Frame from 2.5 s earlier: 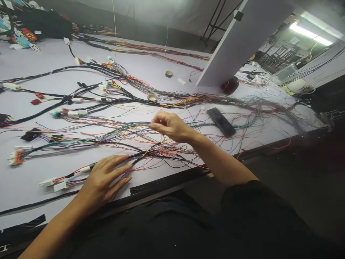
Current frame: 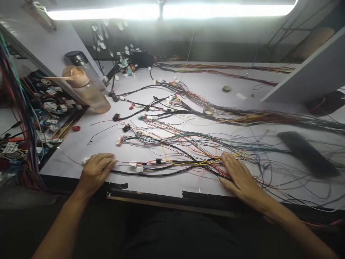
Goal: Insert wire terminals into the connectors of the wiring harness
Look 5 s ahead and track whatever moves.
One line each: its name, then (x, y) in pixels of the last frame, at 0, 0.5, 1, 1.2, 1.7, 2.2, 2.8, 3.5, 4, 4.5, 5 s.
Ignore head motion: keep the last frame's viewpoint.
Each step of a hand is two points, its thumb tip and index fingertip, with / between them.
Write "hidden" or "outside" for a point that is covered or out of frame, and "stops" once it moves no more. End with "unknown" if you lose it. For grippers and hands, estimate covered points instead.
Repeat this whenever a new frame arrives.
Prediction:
red wire with metal terminal: (156, 167) (132, 175) (135, 174) (139, 184) (162, 176) (177, 176) (177, 172) (222, 174) (220, 154) (153, 132) (141, 148)
white and orange connector with wires: (120, 142) (120, 142) (120, 142) (120, 142) (120, 142) (120, 142) (108, 137) (107, 119) (113, 116) (116, 125) (118, 133)
left hand: (115, 163)/(115, 162) (106, 175)/(109, 175) (112, 166)/(112, 170) (124, 174)/(124, 177) (157, 182)/(161, 178) (111, 129)/(112, 126) (113, 139)/(113, 131) (114, 123)/(106, 113) (120, 118)/(112, 114) unknown
right hand: (222, 175)/(224, 155) (163, 177)/(156, 160) (156, 182)/(158, 188) (152, 172)/(155, 183) (150, 133)/(147, 143) (174, 140)/(170, 147) (180, 136)/(176, 140) (259, 116)/(249, 121) (256, 103)/(246, 106) (176, 85)/(165, 90) (159, 173)/(153, 159)

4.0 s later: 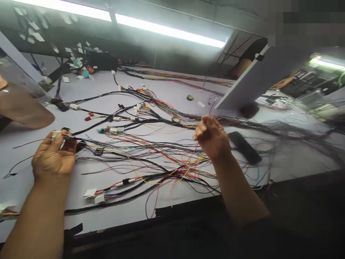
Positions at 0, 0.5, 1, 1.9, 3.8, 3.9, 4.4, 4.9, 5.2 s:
red wire with metal terminal: (186, 169) (111, 159) (103, 173) (103, 173) hidden hidden hidden hidden hidden
white and orange connector with wires: (58, 136) (64, 148) (69, 158) stops
right hand: (209, 118)/(203, 120) (131, 107)/(122, 109) (129, 197)/(121, 182) (128, 197)/(121, 183) (188, 173)/(187, 172) (189, 175)/(187, 174) (200, 160)/(198, 162) (191, 182)/(189, 174) (206, 160)/(205, 163)

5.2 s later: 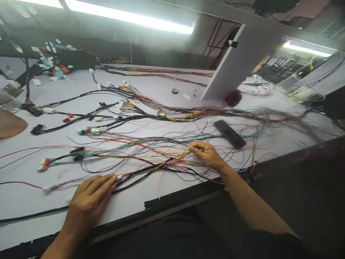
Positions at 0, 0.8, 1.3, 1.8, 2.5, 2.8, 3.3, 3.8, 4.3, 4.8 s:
red wire with metal terminal: hidden (110, 177) (117, 165) (117, 199) (110, 170) (116, 179) (109, 182) (113, 191) (123, 182) (124, 185)
black connector on taped cable: (38, 129) (38, 129) (38, 129) (38, 129) (38, 129) (38, 129) (38, 129) (38, 129) (34, 132) (45, 151)
left hand: (111, 188)/(117, 177) (114, 182)/(119, 181) (90, 181)/(95, 179) (111, 174)/(115, 175) (61, 183)/(67, 177) (90, 164)/(90, 160) (93, 163)/(93, 163) (93, 169)/(93, 163) (41, 138)/(36, 123) (46, 158)/(49, 146)
right hand: (188, 150)/(189, 153) (124, 181)/(122, 173) (176, 141)/(175, 142) (119, 171)/(105, 162) (168, 136)/(169, 131) (137, 152)/(118, 135) (165, 179)/(137, 149) (104, 170)/(102, 174) (111, 173)/(109, 176) (111, 172)/(108, 175)

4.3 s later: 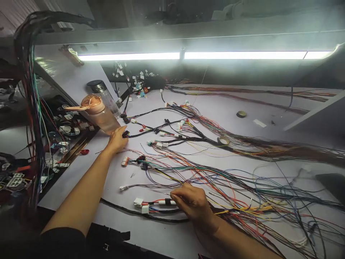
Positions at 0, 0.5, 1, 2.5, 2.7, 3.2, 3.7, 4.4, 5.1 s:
red wire with metal terminal: (191, 219) (195, 228) (197, 230) (185, 237) (184, 234) (184, 235) (185, 239) (194, 246) (189, 231)
white and orange connector with wires: (125, 162) (125, 162) (125, 162) (125, 162) (125, 162) (125, 162) (125, 162) (148, 161) (149, 161)
black connector on taped cable: (126, 134) (135, 156) (150, 176) (132, 160) (127, 156) (123, 135) (125, 139) stops
left hand: (128, 139)/(128, 127) (135, 163)/(136, 151) (150, 183)/(150, 168) (125, 163)/(129, 155) (125, 156)/(125, 150) (121, 136)/(119, 132) (129, 168)/(128, 157) (146, 164)/(148, 154) (148, 165)/(148, 154)
right hand: (175, 196)/(172, 198) (176, 195)/(173, 197) (170, 185)/(167, 190) (161, 188)/(163, 191) (161, 188)/(162, 191) (161, 188)/(162, 192) (161, 189)/(161, 191) (166, 183)/(163, 184) (167, 180)/(164, 183)

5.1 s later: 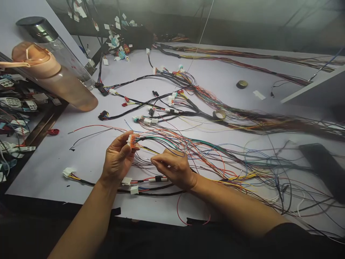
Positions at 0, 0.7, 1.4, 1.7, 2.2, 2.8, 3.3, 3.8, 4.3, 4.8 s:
red wire with metal terminal: (179, 209) (180, 209) (180, 210) (179, 211) (190, 222) (206, 204) (173, 184) (191, 183) (193, 185) (193, 181)
white and orange connector with wires: (132, 141) (135, 146) (131, 142) (119, 134) (117, 133) (107, 140) (126, 150) (127, 136) stops
black connector on taped cable: (103, 115) (103, 115) (103, 115) (103, 115) (103, 115) (103, 115) (103, 115) (103, 115) (103, 115) (104, 133)
left hand: (130, 146)/(130, 133) (133, 154)/(135, 136) (127, 146)/(130, 133) (112, 137)/(121, 130) (109, 133)/(118, 131) (95, 141)/(106, 133) (119, 152)/(131, 142) (123, 138)/(130, 131) (105, 124)/(97, 108) (105, 137)/(105, 125)
right hand: (155, 162)/(152, 164) (155, 162)/(154, 164) (154, 163)/(152, 164) (150, 171)/(149, 172) (156, 158)/(154, 159) (204, 144)/(199, 145) (152, 124)/(147, 129) (134, 144)/(134, 151) (136, 143)/(136, 150) (137, 144)/(136, 149)

